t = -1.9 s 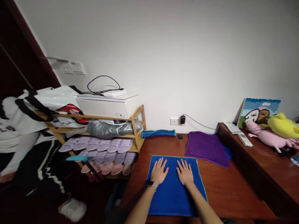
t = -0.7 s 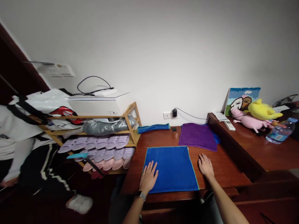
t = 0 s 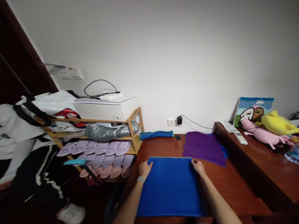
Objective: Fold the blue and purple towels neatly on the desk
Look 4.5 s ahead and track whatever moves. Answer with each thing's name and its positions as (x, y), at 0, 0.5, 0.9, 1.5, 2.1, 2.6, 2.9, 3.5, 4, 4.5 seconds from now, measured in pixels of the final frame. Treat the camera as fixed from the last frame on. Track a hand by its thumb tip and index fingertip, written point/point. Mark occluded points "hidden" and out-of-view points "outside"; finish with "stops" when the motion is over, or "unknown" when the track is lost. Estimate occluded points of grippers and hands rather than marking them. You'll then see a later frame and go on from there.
blue towel with green trim: (171, 185) (170, 184) (179, 182) (201, 142) (202, 147) stops
blue towel with green trim: (156, 134) (156, 134) (156, 134) (156, 134) (156, 134) (156, 134) (156, 134) (156, 134) (156, 136) (159, 154)
left hand: (151, 162)/(149, 163) (151, 159)/(151, 159) (158, 156)/(159, 156) (186, 129)/(186, 128) (143, 170)/(144, 164) (143, 169)/(143, 164) (144, 169)/(144, 164) (143, 172)/(145, 165) (143, 172)/(145, 165) (143, 171)/(144, 161)
right hand: (191, 161)/(192, 162) (189, 160)/(189, 160) (205, 162)/(202, 161) (217, 133)/(217, 129) (213, 162)/(213, 159) (206, 141)/(207, 140) (206, 139)/(205, 138) (166, 135)/(164, 134) (163, 136)/(164, 135) (168, 174)/(164, 172)

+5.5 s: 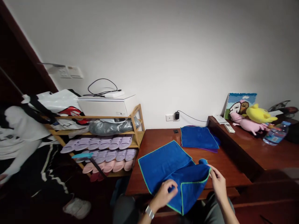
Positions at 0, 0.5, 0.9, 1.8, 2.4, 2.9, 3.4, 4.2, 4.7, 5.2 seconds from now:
blue towel with green trim: (175, 175) (178, 180) (184, 175) (185, 176) (185, 179) (180, 166) (180, 170) stops
left hand: (176, 189)/(177, 188) (152, 175)/(151, 171) (153, 159)/(155, 156) (156, 163)/(153, 162) (144, 163)/(143, 165) (147, 142)/(150, 139) (154, 166)/(153, 159) (163, 157)/(162, 151) (172, 159)/(172, 152) (152, 157)/(150, 152)
right hand: (210, 168)/(207, 166) (222, 165)/(222, 163) (213, 149)/(208, 147) (216, 158)/(216, 156) (223, 159)/(218, 157) (210, 146)/(210, 140) (197, 162)/(196, 156) (188, 157)/(188, 151) (175, 159)/(174, 153) (202, 156)/(202, 151)

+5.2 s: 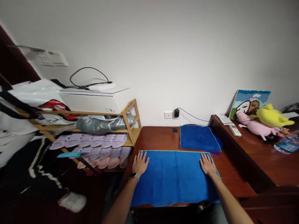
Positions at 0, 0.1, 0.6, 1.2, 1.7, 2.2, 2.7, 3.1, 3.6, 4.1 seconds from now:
left hand: (147, 158)/(146, 152) (150, 159)/(149, 153) (151, 159)/(148, 152) (169, 170)/(170, 161) (164, 163)/(163, 155) (144, 173)/(144, 164) (157, 170)/(157, 161) (140, 180)/(138, 170) (160, 175)/(160, 165) (148, 182)/(146, 171)
right hand: (202, 160)/(202, 154) (197, 159)/(198, 153) (194, 161)/(195, 154) (177, 168)/(178, 160) (181, 163)/(182, 156) (204, 173)/(206, 165) (187, 169)/(188, 161) (211, 178)/(212, 169) (187, 172)/(187, 163) (200, 175)/(201, 166)

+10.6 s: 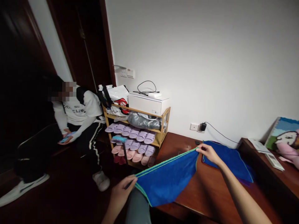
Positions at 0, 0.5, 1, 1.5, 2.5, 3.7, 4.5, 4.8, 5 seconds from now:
blue towel with green trim: (169, 178) (208, 188) (199, 168) (189, 179) stops
left hand: (137, 179)/(136, 179) (159, 145)/(154, 142) (167, 137)/(165, 134) (171, 175)/(172, 167) (183, 174)/(184, 166) (180, 165)/(181, 158) (179, 169)/(180, 162) (182, 165)/(182, 158) (177, 160)/(175, 154)
right hand: (196, 149)/(197, 150) (257, 166)/(257, 169) (238, 156)/(236, 156) (196, 182)/(196, 175) (191, 175)/(192, 167) (197, 170)/(198, 164) (198, 173)/(200, 166) (193, 170)/(196, 164) (201, 170)/(205, 165)

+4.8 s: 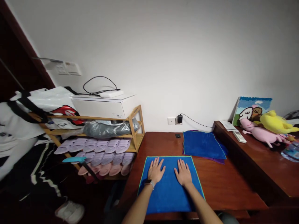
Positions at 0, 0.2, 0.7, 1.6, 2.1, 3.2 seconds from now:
blue towel with green trim: (170, 183) (170, 183) (170, 183) (170, 183) (170, 183) (187, 182)
left hand: (164, 166)/(163, 159) (158, 163)/(156, 156) (175, 170)/(176, 163) (156, 176)/(157, 168) (156, 163)/(155, 156) (164, 162)/(165, 158)
right hand: (175, 168)/(178, 160) (183, 165)/(187, 158) (178, 167)/(178, 160) (192, 180)/(192, 172) (187, 163)/(188, 157) (209, 169)/(205, 166)

